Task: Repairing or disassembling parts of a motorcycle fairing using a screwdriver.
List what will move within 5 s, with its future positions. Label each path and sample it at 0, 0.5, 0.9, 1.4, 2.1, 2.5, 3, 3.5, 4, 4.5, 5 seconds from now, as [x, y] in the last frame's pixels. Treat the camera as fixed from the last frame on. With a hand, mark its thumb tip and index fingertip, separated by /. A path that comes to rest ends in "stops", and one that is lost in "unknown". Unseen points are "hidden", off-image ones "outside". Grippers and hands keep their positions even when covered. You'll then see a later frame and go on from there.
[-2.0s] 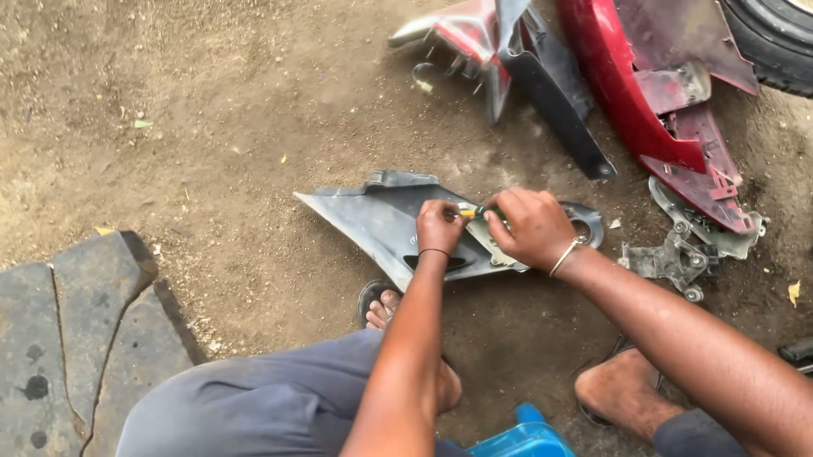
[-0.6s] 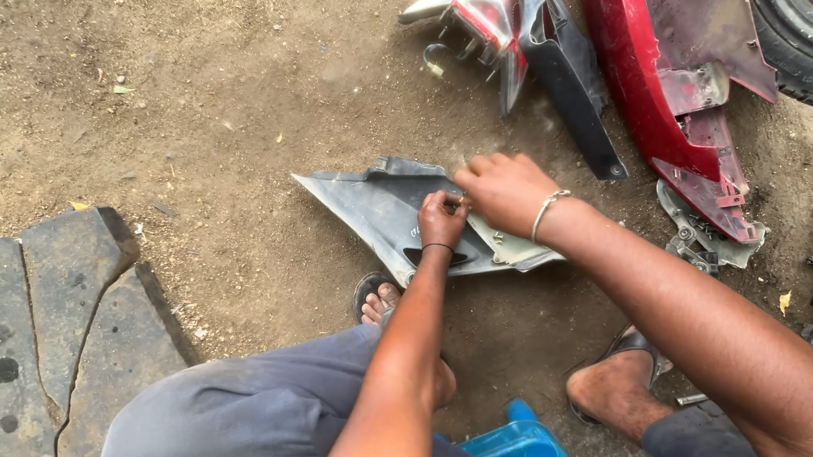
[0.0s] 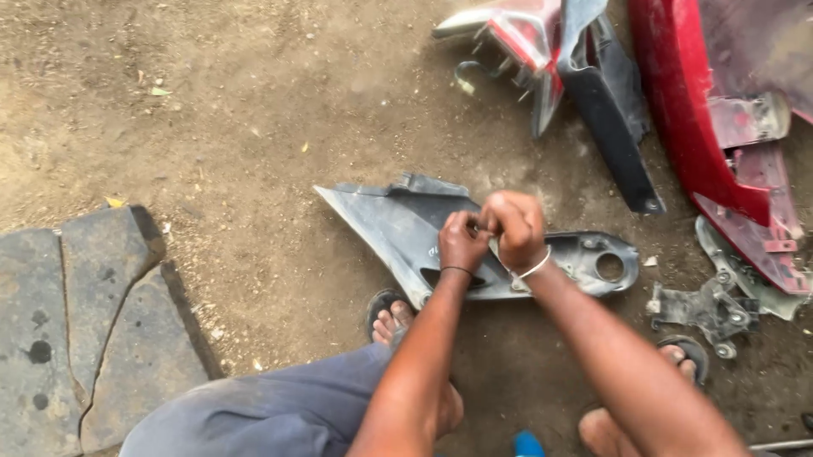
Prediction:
green and yellow screwdriver: [480, 223] [486, 215] [482, 218] [473, 226] [478, 225] [476, 227] [496, 231] [482, 225] stops
right hand: [509, 198]/[501, 225] [492, 189]/[490, 196] [480, 185]/[485, 213] [491, 239]/[488, 225] [503, 246]/[477, 228] [491, 244]/[475, 233] [508, 248]/[500, 217] [493, 245]/[480, 232] [494, 223]/[506, 196] [506, 235]/[508, 219] [507, 244]/[483, 235]

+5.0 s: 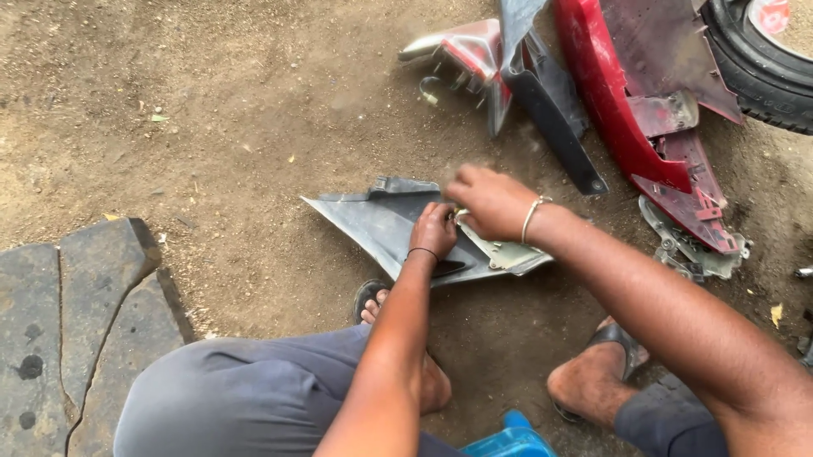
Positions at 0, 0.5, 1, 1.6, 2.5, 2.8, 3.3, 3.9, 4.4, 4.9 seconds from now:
right hand: [468, 215]/[447, 208] [470, 208]/[470, 198] [463, 218]/[467, 189] [454, 213]/[462, 176] [466, 219]/[449, 207] [465, 222]/[445, 216] [461, 205]/[469, 188] [459, 220]/[457, 185] [473, 214]/[458, 206] [461, 216]/[453, 175]

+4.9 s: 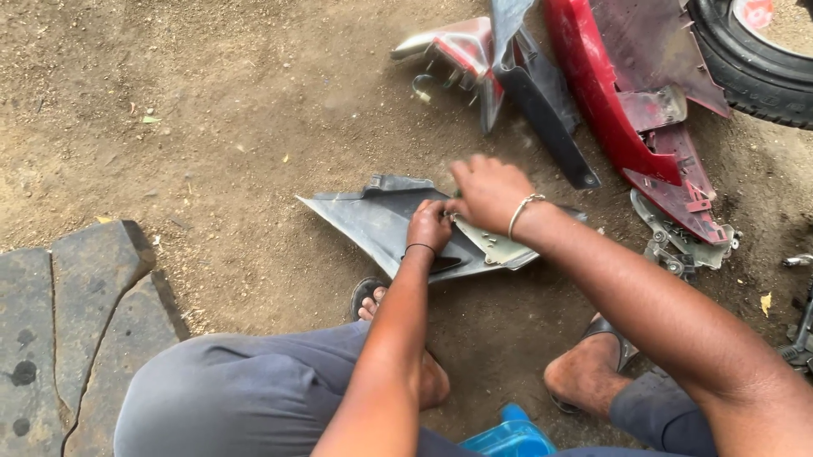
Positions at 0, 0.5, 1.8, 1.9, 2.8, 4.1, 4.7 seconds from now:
green and yellow screwdriver: [455, 201] [445, 211] [629, 221] [635, 233] [516, 257] [506, 263] [485, 267]
grey pointed fairing panel: [396, 223] [396, 223] [396, 223] [396, 223] [423, 223] stops
left hand: [448, 217]/[449, 208] [447, 218]/[447, 210] [473, 241]/[471, 223] [472, 243]/[473, 219] [491, 263]/[481, 251] [484, 265]/[476, 256] [478, 262]/[476, 256]
right hand: [455, 212]/[446, 171] [466, 213]/[454, 204] [666, 241]/[630, 224] [678, 245]/[646, 229] [526, 266]/[534, 254] [517, 267]/[521, 256] [474, 270]/[477, 262]

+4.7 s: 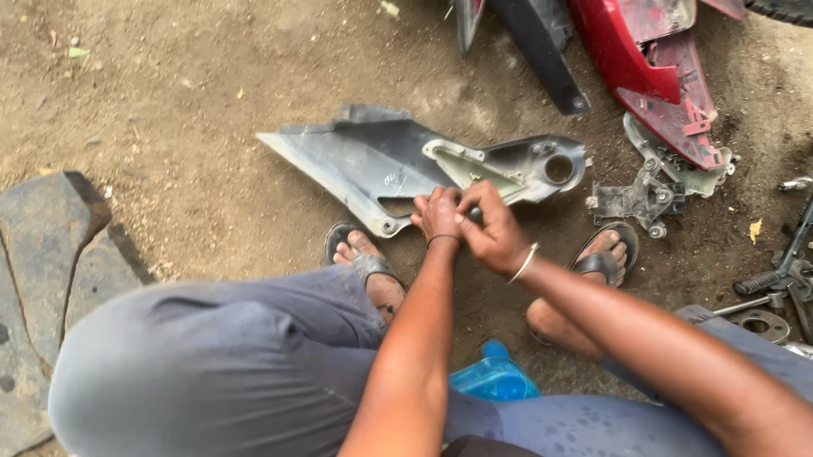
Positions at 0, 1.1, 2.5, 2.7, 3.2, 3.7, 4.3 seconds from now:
grey pointed fairing panel: [404, 168] [401, 164] [402, 172] [406, 175] [422, 189] stops
left hand: [465, 205]/[464, 198] [466, 206]/[463, 201] [470, 212]/[471, 202] [467, 209]/[468, 196] [496, 229]/[506, 201] [488, 212]/[491, 198] [484, 205]/[490, 196]
right hand: [459, 218]/[462, 209] [466, 210]/[477, 219] [495, 223]/[512, 217] [508, 238]/[498, 233] [512, 254]/[496, 242] [491, 227]/[502, 211] [486, 220]/[509, 214]

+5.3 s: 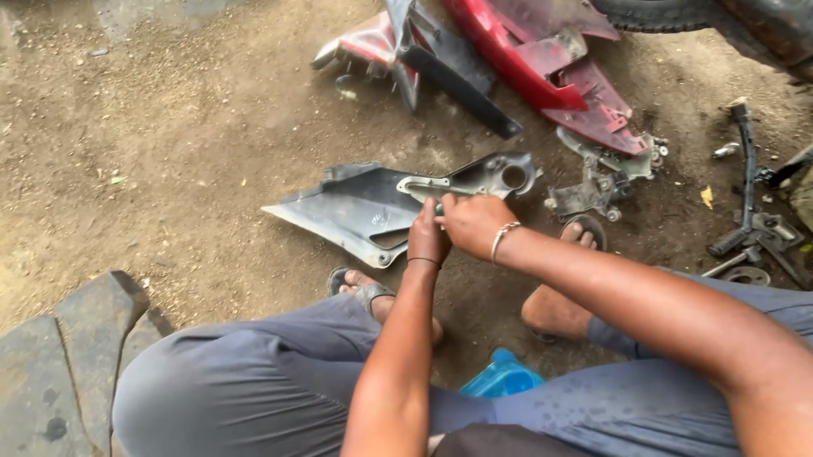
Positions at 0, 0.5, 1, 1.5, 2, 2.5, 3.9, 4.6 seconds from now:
right hand: [438, 225]/[455, 212] [439, 220]/[455, 206] [436, 223]/[444, 202] [440, 229]/[435, 203] [440, 228]/[442, 204] [440, 227]/[436, 212] [446, 230]/[436, 215] [439, 228]/[421, 198]

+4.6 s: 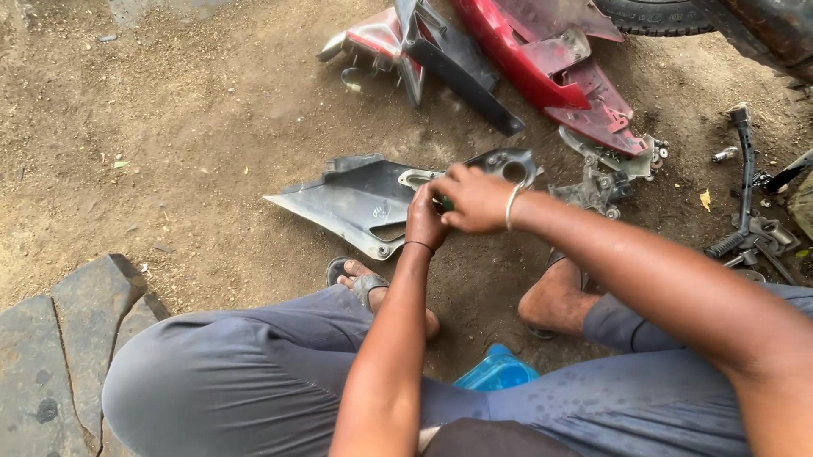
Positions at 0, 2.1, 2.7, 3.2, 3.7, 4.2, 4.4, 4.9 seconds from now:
green and yellow screwdriver: [442, 202] [437, 208] [451, 212] [442, 211] [437, 212] [627, 243] [625, 293] [628, 298]
left hand: [452, 208]/[446, 190] [451, 215]/[447, 210] [468, 218]/[444, 214] [440, 239]/[442, 211] [441, 227]/[446, 218] [433, 209]/[430, 206] [445, 209]/[449, 202] [453, 208]/[446, 197]

